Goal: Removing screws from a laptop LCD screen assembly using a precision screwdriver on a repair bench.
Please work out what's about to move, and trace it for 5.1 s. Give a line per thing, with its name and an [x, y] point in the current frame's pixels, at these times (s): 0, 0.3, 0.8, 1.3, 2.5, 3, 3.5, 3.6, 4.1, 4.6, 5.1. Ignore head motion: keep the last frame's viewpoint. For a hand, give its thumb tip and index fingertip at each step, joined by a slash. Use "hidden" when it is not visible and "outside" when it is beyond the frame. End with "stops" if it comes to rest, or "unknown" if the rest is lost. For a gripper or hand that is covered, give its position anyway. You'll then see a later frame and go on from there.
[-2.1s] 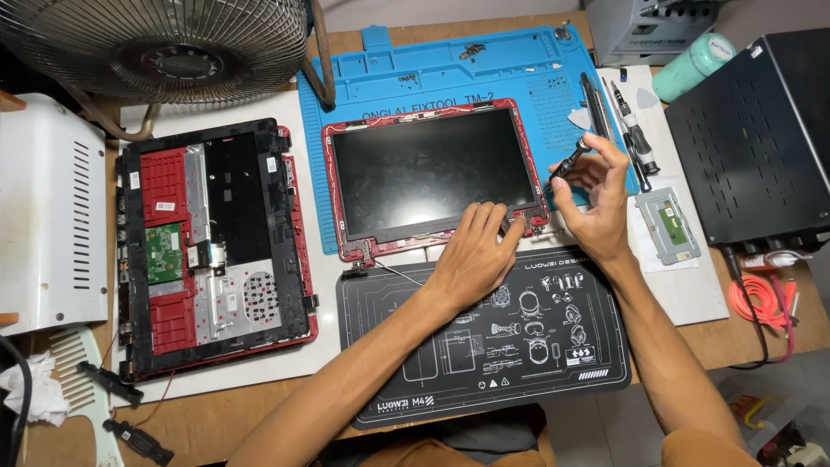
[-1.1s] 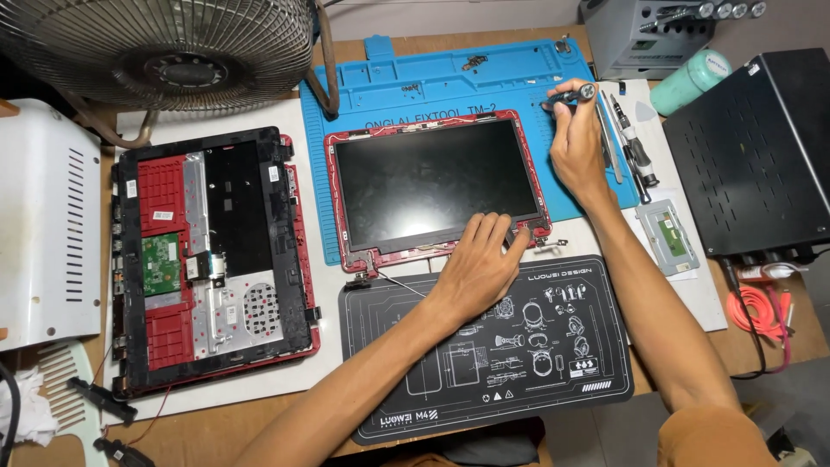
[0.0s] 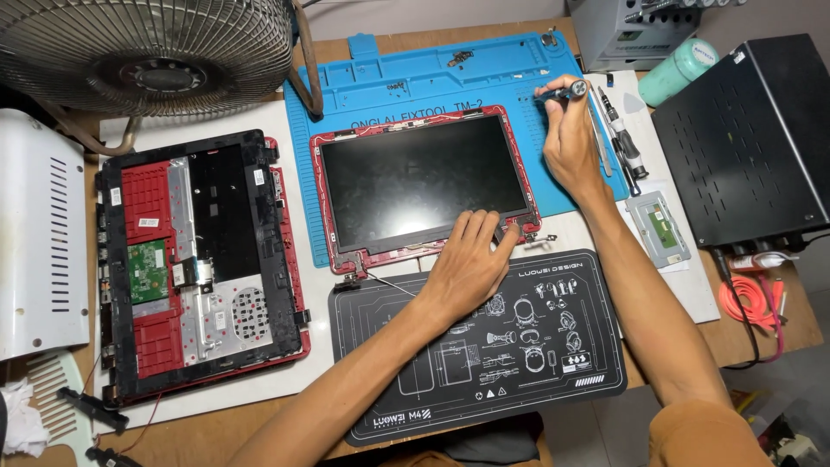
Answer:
black precision screwdriver with silver cap: [559, 95] [581, 120] [554, 197] [549, 204] [544, 204] stops
right hand: [555, 101]/[548, 91] [565, 126]/[567, 107] [540, 208]/[581, 180] [535, 216]/[568, 191] [534, 216]/[565, 192] stops

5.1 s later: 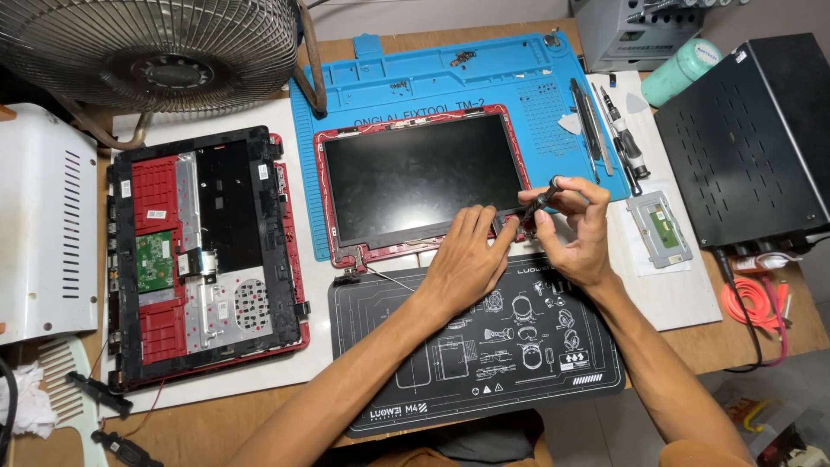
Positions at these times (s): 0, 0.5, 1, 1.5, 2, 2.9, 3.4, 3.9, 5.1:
black precision screwdriver with silver cap: [541, 198] [542, 196] [539, 199] [577, 181] [569, 88] [535, 99] [550, 95] [591, 155] [570, 202]
right hand: [535, 213]/[559, 184] [537, 209]/[561, 178] [531, 212]/[558, 180] [567, 186]/[572, 170] [567, 94]/[562, 83] [541, 106]/[530, 95] [548, 100]/[544, 88] [574, 161]/[612, 135] [544, 212]/[588, 192]

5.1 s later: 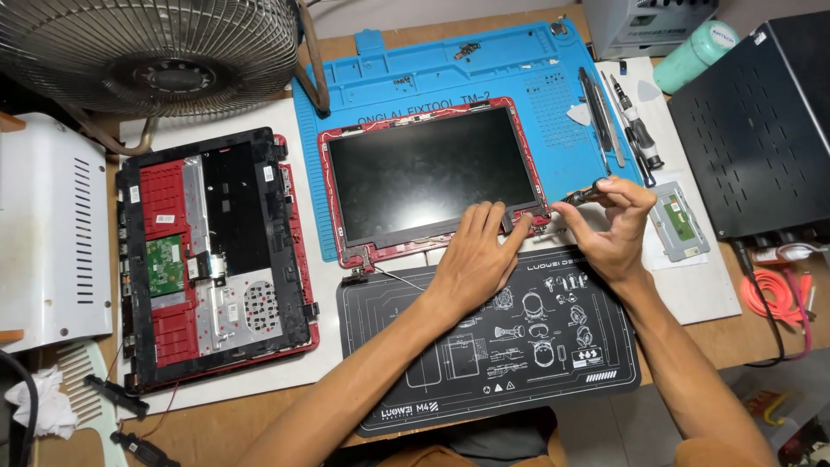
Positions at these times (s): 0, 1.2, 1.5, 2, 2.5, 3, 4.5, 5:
black precision screwdriver with silver cap: [582, 196] [571, 191] [571, 190] [568, 196] [568, 193] [570, 192] [575, 188] [588, 154]
right hand: [556, 207]/[601, 186] [561, 203]/[590, 174] [563, 202]/[590, 174] [560, 204]/[590, 178] [555, 204]/[588, 175] [558, 205]/[590, 171] [560, 206]/[595, 166] [575, 156]/[576, 146]

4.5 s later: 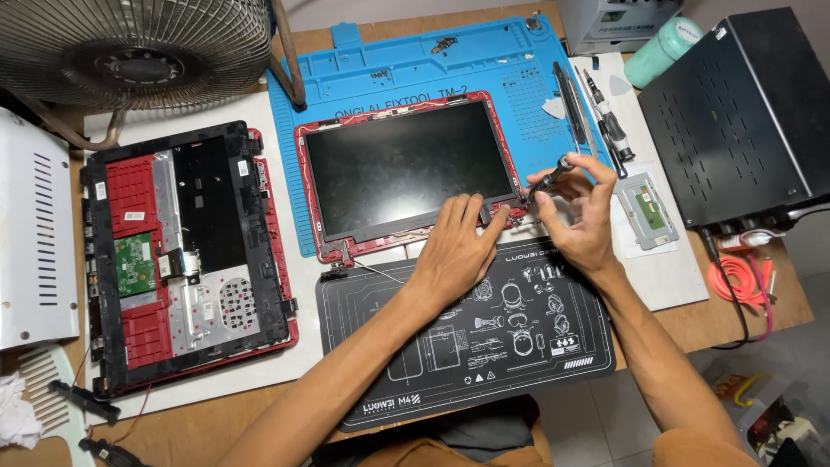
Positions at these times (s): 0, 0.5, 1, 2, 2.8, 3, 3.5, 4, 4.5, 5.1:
black precision screwdriver with silver cap: [549, 178] [560, 144] [518, 80] [564, 82] [551, 90] [553, 88] [552, 98] [567, 249] [573, 219] [544, 186]
metal laptop hinge bracket: [527, 217] [527, 217] [527, 217] [527, 217] [527, 217] [527, 217] [527, 217] [527, 221] [549, 165] [543, 171]
left hand: [490, 236]/[502, 210] [491, 238]/[503, 211] [489, 236]/[498, 207] [487, 237]/[500, 206] [486, 234]/[498, 207] [487, 236]/[499, 205] [485, 236]/[499, 206] [493, 240]/[505, 211] [490, 233]/[506, 194] [460, 258]/[473, 243]
right hand: [535, 196]/[567, 155] [548, 146]/[548, 136] [519, 85]/[507, 79] [563, 88]/[553, 84] [553, 66]/[540, 62] [552, 69]/[539, 66] [553, 70]/[538, 59] [527, 229]/[533, 211] [563, 183]/[558, 180] [515, 175]/[526, 161]

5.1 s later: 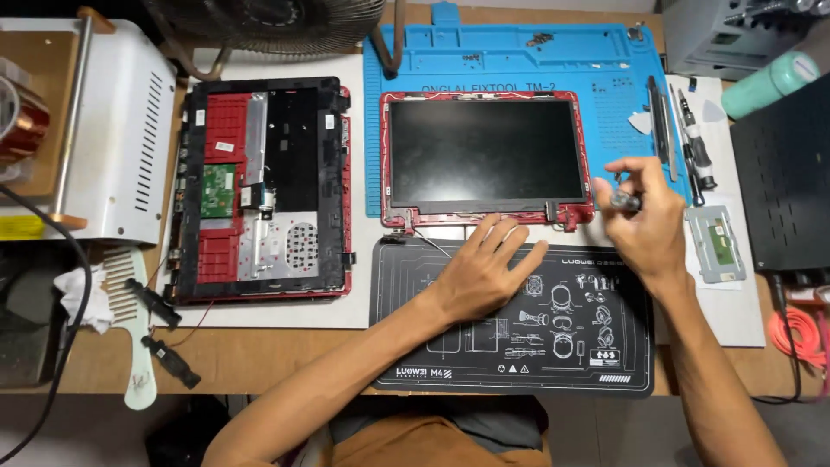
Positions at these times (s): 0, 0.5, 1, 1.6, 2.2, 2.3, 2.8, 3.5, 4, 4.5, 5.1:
black precision screwdriver with silver cap: [625, 202] [416, 172] [411, 189] [398, 200] [401, 214] [398, 213] [395, 201] [388, 206] stops
left hand: [526, 254]/[542, 243] [386, 217]/[385, 189] [353, 188]/[372, 176] [372, 205]/[397, 187] [370, 215]/[401, 199] [370, 213]/[401, 199] [378, 213]/[407, 192] [367, 205]/[397, 186] [362, 212]/[391, 188] stops
right hand: [597, 186]/[611, 174] [401, 182]/[396, 168] [395, 206]/[394, 184] [393, 217]/[397, 206] [386, 226]/[402, 209] [385, 224]/[403, 210] [388, 217]/[391, 198] [393, 219]/[389, 182] [428, 193]/[414, 170] [413, 204]/[395, 193] [426, 201]/[393, 195]

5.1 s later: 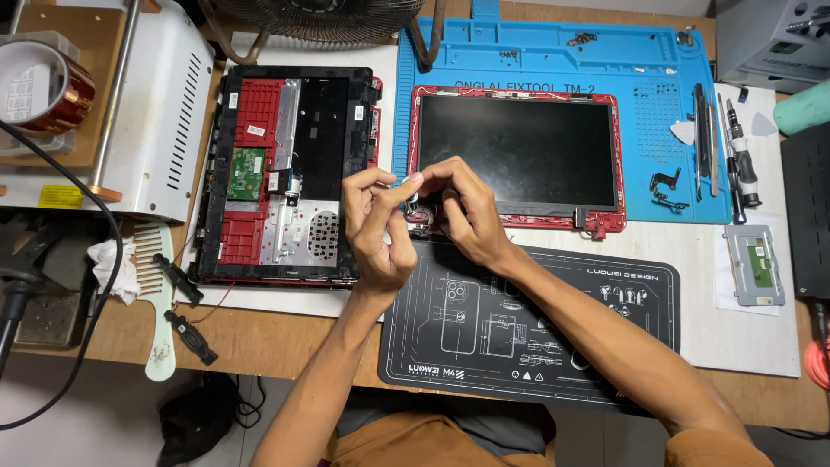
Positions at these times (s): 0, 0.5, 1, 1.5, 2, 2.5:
black precision screwdriver with silver cap: [414, 195] [411, 196] [447, 165] [460, 157] [459, 158] [485, 145]
left hand: [387, 203]/[422, 179] [388, 201]/[421, 176] [385, 185]/[395, 147] [415, 188]/[420, 155] [412, 186]/[419, 169] [426, 192]/[437, 168]
right hand: [450, 192]/[417, 183] [416, 207]/[412, 188] [440, 178]/[440, 153] [455, 169]/[461, 145] [453, 168]/[459, 145] [473, 155]/[483, 132]

